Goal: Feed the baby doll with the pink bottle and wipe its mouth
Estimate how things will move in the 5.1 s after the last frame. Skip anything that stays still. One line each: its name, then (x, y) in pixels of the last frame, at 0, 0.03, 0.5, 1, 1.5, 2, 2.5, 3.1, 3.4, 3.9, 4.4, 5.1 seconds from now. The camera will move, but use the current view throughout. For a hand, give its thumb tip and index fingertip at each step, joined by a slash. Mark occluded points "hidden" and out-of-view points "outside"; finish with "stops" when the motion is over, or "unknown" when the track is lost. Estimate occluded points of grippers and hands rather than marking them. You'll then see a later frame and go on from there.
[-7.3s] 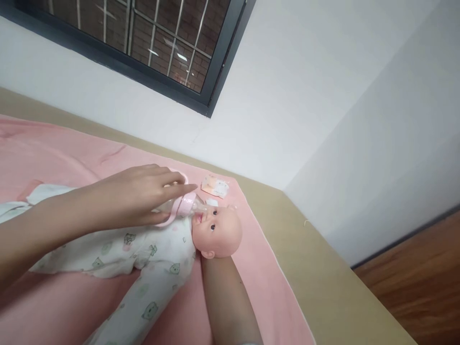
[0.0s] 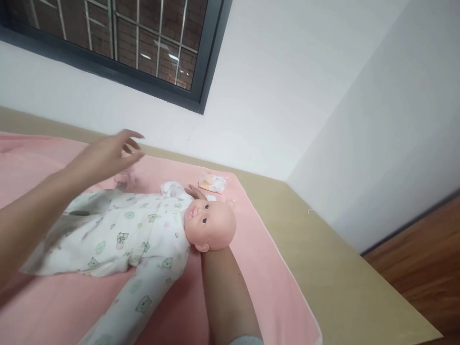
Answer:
baby doll in white pajamas: hidden hidden hidden (148, 242) (134, 240) stops
folded white wipe: (211, 197) (211, 197) (211, 197) (211, 197) (211, 197) (211, 197) (211, 201) (211, 182) (188, 193) (184, 211) (190, 221) (188, 218)
left hand: (146, 153)/(141, 139) (156, 159)/(153, 145) (228, 198)/(219, 208) (235, 204)/(228, 220) (233, 197)/(226, 206) (202, 174)/(201, 182) (187, 169)/(188, 178) (191, 186)/(192, 173) (194, 192)/(200, 177) (191, 207)/(185, 207) (195, 217)/(192, 216) (194, 214)/(191, 215)

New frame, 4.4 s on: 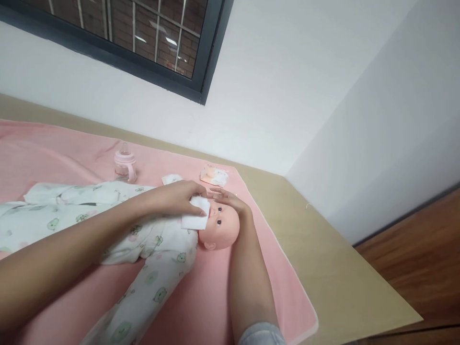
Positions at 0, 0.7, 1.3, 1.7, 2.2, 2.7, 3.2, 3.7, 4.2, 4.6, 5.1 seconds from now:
folded white wipe: (196, 215) (195, 212) (201, 207) (202, 207) (204, 210) (199, 209) (196, 219) (194, 212) (200, 205) (203, 209) (204, 209)
left hand: (202, 211)/(198, 210) (201, 208)/(197, 209) (201, 202)/(207, 205) (204, 199)/(210, 204) (208, 207)/(213, 208) (204, 205)/(209, 207) (201, 215)/(207, 217) (200, 208)/(204, 210) (202, 202)/(210, 198) (211, 206)/(215, 204) (211, 206)/(214, 204)

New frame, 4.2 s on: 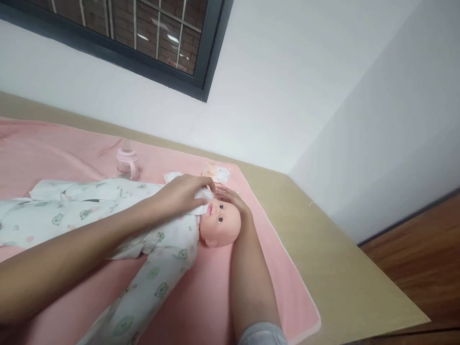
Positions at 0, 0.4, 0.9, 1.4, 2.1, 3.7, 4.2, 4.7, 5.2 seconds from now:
pink baby bottle: (127, 163) (127, 163) (127, 163) (127, 163) (127, 163) (126, 161) (127, 160) (146, 146) (189, 176)
folded white wipe: (201, 202) (205, 206) (206, 207) (200, 193) (202, 176) (211, 189) stops
clear bottle cap: hidden hidden hidden hidden (234, 195) (234, 195) (235, 194) (231, 183) (213, 130)
left hand: (203, 200)/(212, 195) (212, 203)/(216, 201) (212, 203)/(215, 202) (205, 187)/(210, 175) (194, 159)/(191, 149) (128, 167)/(128, 157) (134, 165)/(129, 154) (157, 151)/(151, 138) (192, 182)/(202, 164)
right hand: (218, 192)/(216, 186) (218, 191)/(216, 187) (218, 191)/(216, 187) (225, 184)/(221, 182) (216, 177)/(209, 177) (236, 190)/(238, 183) (232, 198)/(239, 184) unknown

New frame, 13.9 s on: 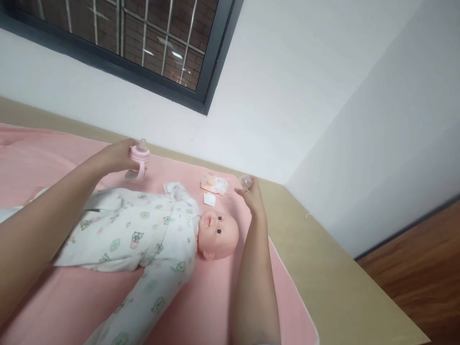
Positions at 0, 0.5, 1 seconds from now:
pink baby bottle: (138, 160) (137, 172) (135, 173)
clear bottle cap: (246, 182) (238, 195) (231, 205)
left hand: (142, 167)/(140, 156) (139, 176)/(135, 168) (136, 178)/(130, 162)

